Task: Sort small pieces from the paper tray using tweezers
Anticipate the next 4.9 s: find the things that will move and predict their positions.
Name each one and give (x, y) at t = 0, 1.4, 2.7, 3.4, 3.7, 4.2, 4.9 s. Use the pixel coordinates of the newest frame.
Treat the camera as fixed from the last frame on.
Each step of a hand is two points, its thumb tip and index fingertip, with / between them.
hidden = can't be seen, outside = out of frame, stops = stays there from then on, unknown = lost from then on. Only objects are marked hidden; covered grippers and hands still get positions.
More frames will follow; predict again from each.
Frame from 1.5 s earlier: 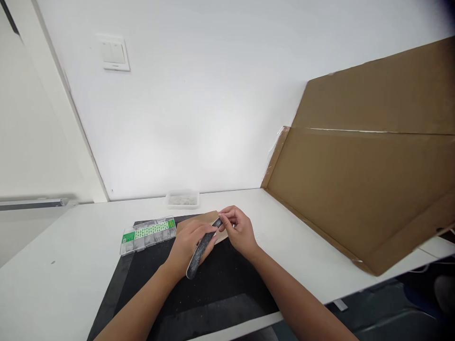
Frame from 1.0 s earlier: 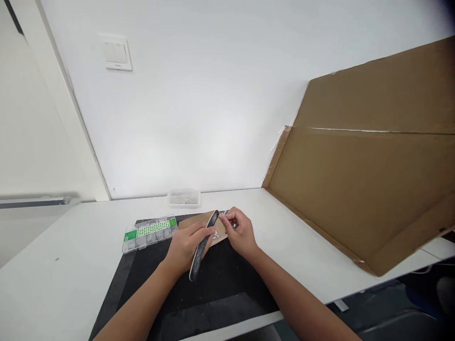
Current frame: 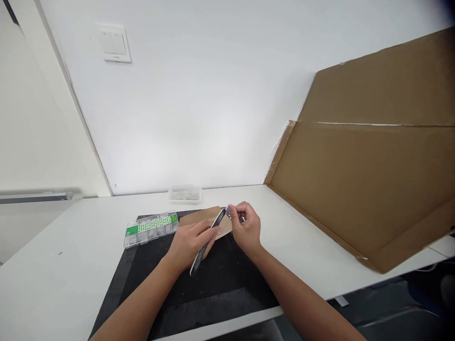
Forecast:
black nail file with white edge: (207, 241) (207, 241) (196, 217) (201, 220) (202, 224) (204, 226) (204, 228)
left hand: (213, 233)/(219, 230) (213, 233)/(219, 231) (203, 213)/(203, 221) (211, 216)/(209, 214) (213, 220)/(214, 215) (213, 221)/(216, 217) (214, 223)/(217, 220)
right hand: (231, 207)/(233, 214) (223, 213)/(227, 219) (222, 213)/(226, 219) (224, 210)/(227, 216) (219, 217)/(221, 222) (221, 214)/(224, 221) (228, 208)/(230, 215)

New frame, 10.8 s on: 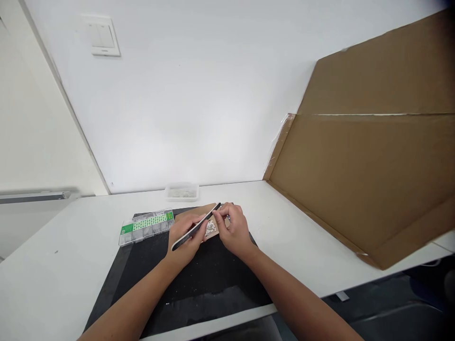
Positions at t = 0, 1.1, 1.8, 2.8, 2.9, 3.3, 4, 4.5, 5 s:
black nail file with white edge: (196, 227) (196, 224) (198, 226) (200, 232) (201, 231) (203, 232) (190, 216) (195, 220) (196, 223)
left hand: (207, 223)/(209, 219) (206, 221)/(208, 217) (207, 223)/(209, 216) (203, 227)/(207, 220) (202, 227)/(206, 217) (202, 228)/(208, 229) (195, 212)/(197, 212) (205, 218)/(203, 217) (206, 219)/(208, 214)

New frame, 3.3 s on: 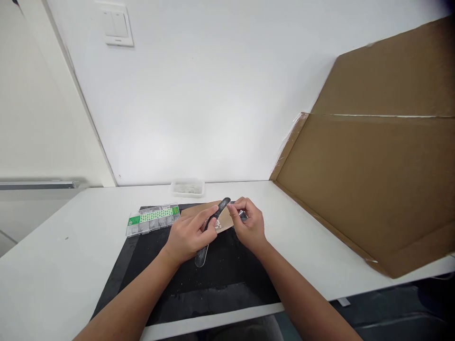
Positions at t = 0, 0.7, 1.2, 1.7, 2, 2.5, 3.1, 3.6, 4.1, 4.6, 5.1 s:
black nail file with white edge: (210, 228) (197, 212) (203, 216) (204, 219) stops
left hand: (209, 224)/(215, 225) (204, 208)/(205, 208) (213, 214)/(210, 213) (214, 215)/(215, 210) (213, 215)/(215, 210) (213, 215)/(214, 211) (211, 214)/(213, 210) (213, 216)/(215, 211) stops
right hand: (230, 205)/(233, 212) (227, 207)/(230, 213) (223, 209)/(225, 214) (229, 203)/(231, 210) (226, 205)/(228, 212) (222, 208)/(224, 215) (236, 200)/(237, 208) (227, 204)/(230, 212) stops

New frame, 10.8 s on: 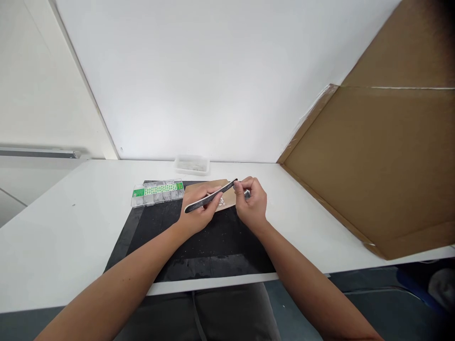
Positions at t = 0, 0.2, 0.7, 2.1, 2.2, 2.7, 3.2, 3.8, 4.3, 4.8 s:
right hand: (236, 183)/(239, 191) (229, 189)/(231, 194) (235, 182)/(238, 190) (235, 182)/(235, 188) (233, 183)/(234, 189) (232, 184)/(232, 188) (232, 185)/(230, 186) (236, 184)/(235, 186) (240, 177)/(239, 175) (238, 176)/(236, 173)

